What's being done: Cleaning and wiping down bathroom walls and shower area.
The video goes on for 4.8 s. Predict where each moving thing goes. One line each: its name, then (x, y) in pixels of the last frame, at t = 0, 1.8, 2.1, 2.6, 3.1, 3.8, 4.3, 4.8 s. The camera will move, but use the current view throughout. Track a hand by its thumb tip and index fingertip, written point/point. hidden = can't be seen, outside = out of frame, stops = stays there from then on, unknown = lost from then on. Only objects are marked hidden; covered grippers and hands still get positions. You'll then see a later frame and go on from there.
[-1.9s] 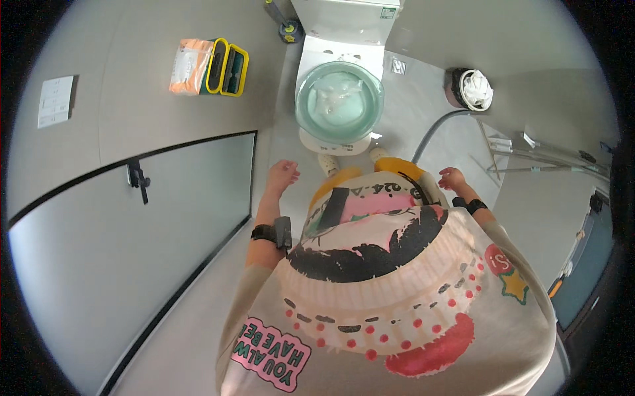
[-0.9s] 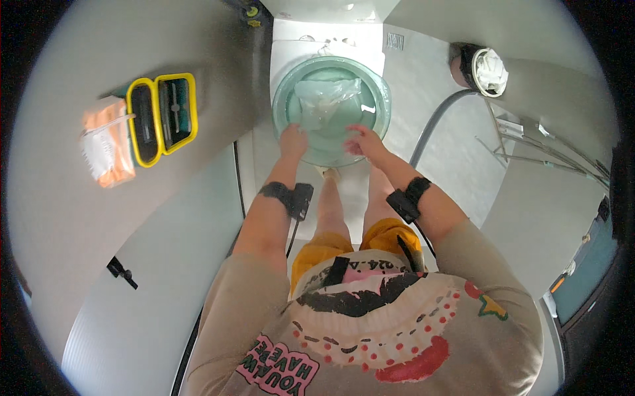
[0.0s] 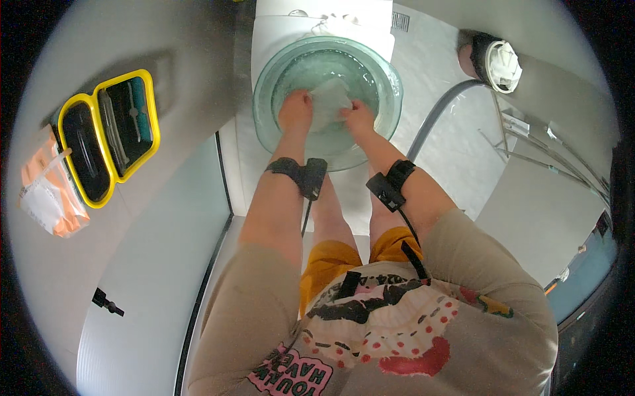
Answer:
white cleaning wipe: (328, 104) (299, 119) (326, 115) (325, 122) (320, 93) (333, 106) (335, 113) (337, 144)
left hand: (314, 99)/(304, 91) (335, 110)/(332, 114) (361, 106)/(352, 113) (302, 82)/(309, 89) (300, 102)/(289, 97) (303, 101)/(292, 93) (348, 110)/(340, 109) (336, 97)/(327, 103)
right hand: (337, 112)/(341, 104) (330, 94)/(311, 105) (343, 85)/(331, 93) (330, 103)/(336, 99) (360, 83)/(362, 81) (351, 98)/(358, 83) (346, 84)/(328, 94) (337, 87)/(328, 100)

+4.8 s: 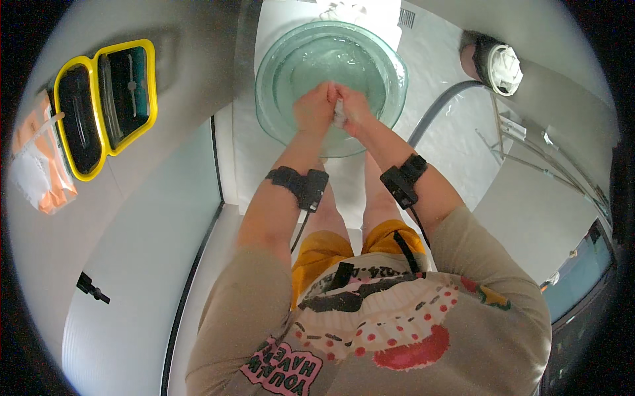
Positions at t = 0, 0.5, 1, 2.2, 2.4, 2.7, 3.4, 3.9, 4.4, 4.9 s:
white cleaning wipe: (339, 111) (328, 87) (343, 95) (329, 81) (327, 88) (318, 95) (338, 95) (330, 90) (346, 97) (357, 85)
left hand: (337, 88)/(329, 94) (308, 91)/(293, 76) (325, 102)/(321, 86) (324, 82)/(318, 74) (325, 83)/(321, 80) (318, 84)/(319, 84) (302, 87)/(298, 83) (332, 115)/(332, 86) (343, 105)/(342, 94) (359, 85)/(350, 56)
right hand: (340, 80)/(330, 91) (350, 98)/(354, 68) (352, 92)/(363, 78) (352, 86)/(357, 75) (338, 95)/(337, 77) (342, 90)/(340, 74) (367, 70)/(368, 68) (355, 107)/(347, 80) (350, 75)/(342, 79) (354, 70)/(332, 64)

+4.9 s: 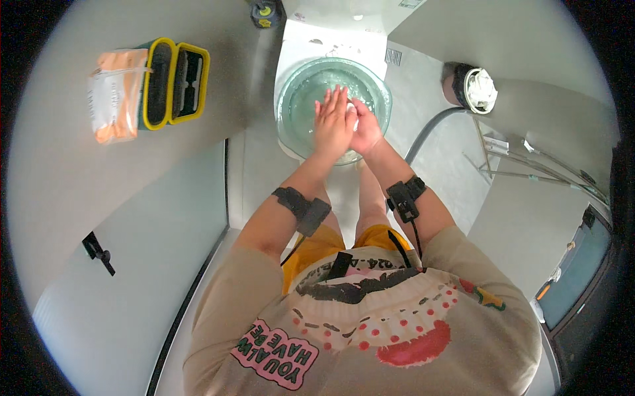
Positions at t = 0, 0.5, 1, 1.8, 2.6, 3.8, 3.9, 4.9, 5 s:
white cleaning wipe: (352, 111) (355, 102) hidden hidden (457, 166) (492, 275) (492, 276) (499, 287) (504, 289)
left hand: (354, 110)/(347, 88) (352, 99)/(349, 77) (312, 81)/(305, 70) (314, 98)/(319, 95) (446, 158)/(450, 149) (505, 278)/(500, 270) (502, 281)/(497, 272) (506, 276)/(505, 272) (514, 279)/(513, 278)
right hand: (350, 100)/(333, 96) (356, 82)/(325, 80) (352, 69)/(343, 82) (371, 57)/(362, 86) (465, 151)/(452, 132) (491, 276)/(493, 269) (490, 275)/(491, 271) (489, 299)/(493, 298) (494, 303)/(497, 299)

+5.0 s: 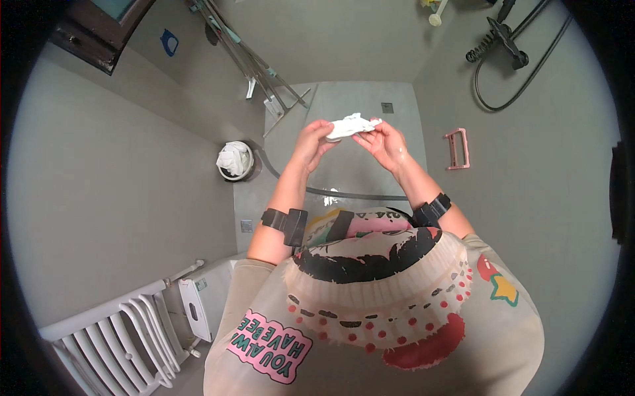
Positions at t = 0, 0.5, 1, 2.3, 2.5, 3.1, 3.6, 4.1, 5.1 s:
white cleaning wipe: (351, 126) (340, 131) (352, 152) (418, 57) (433, 55) (458, 41) (410, 1) outside hidden
left hand: (332, 126)/(334, 123) (337, 135)/(336, 114) (342, 127)/(356, 141) (432, 70)/(431, 63) (441, 63)/(442, 58) (425, 22)/(430, 31) outside outside unknown
right hand: (375, 122)/(369, 119) (367, 113)/(360, 114) (353, 122)/(342, 120) (409, 72)/(401, 69) (429, 51)/(421, 47) (452, 33)/(450, 32) outside outside (469, 28)/(465, 25)

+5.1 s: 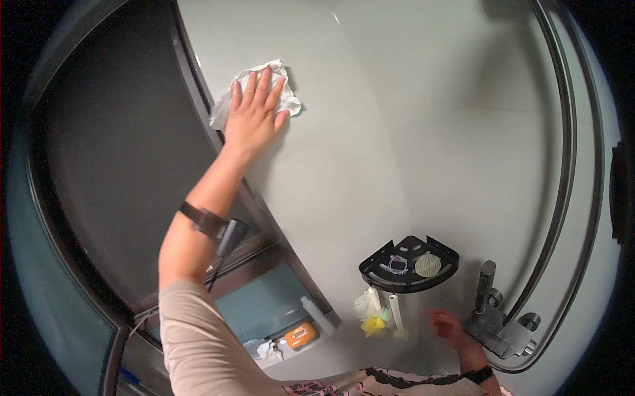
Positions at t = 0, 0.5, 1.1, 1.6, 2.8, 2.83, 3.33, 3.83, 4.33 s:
white cleaning wipe: (258, 95) (312, 106) (280, 14) (373, 174) (317, 157) (322, 168) (234, 74) (345, 82) (320, 8)
left hand: (285, 110)/(281, 78) (319, 133)/(331, 100) (307, 15)/outside (386, 189)/(385, 159) (325, 173)/(328, 136) (328, 184)/(333, 148) (261, 80)/(248, 51) (348, 93)/(349, 63) outside
right hand: (439, 316)/(433, 312) (437, 316)/(432, 315) (447, 320)/(441, 318) (444, 322)/(440, 322) (415, 314)/(413, 304) (416, 305)/(415, 294) (487, 67)/(479, 36) (487, 78)/(483, 47) (480, 80)/(480, 48)

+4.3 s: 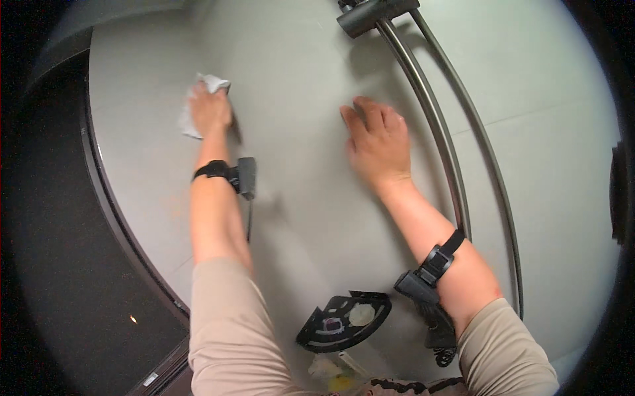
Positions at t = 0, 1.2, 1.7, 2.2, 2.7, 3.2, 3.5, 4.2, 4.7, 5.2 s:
white cleaning wipe: (202, 102) (285, 27) (298, 55) (225, 96) (279, 154) (339, 135) (384, 203) (398, 225) (357, 160) (290, 219)
left hand: (210, 91)/(196, 87) (316, 24)/outside (337, 52)/(316, 22) (250, 107)/(229, 91) (305, 160)/(283, 141) (352, 151)/(355, 121) (394, 215)/(411, 206) (412, 244)/(428, 217) (387, 158)/(363, 129) (302, 213)/(279, 205)
right hand: (349, 140)/(343, 112) (342, 154)/(339, 127) (340, 151)/(339, 127) (344, 156)/(345, 146) (348, 156)/(349, 149) (350, 213)/(351, 209) (364, 233)/(358, 219) (403, 120)/(412, 102) (403, 112)/(419, 103) (406, 115)/(418, 115)

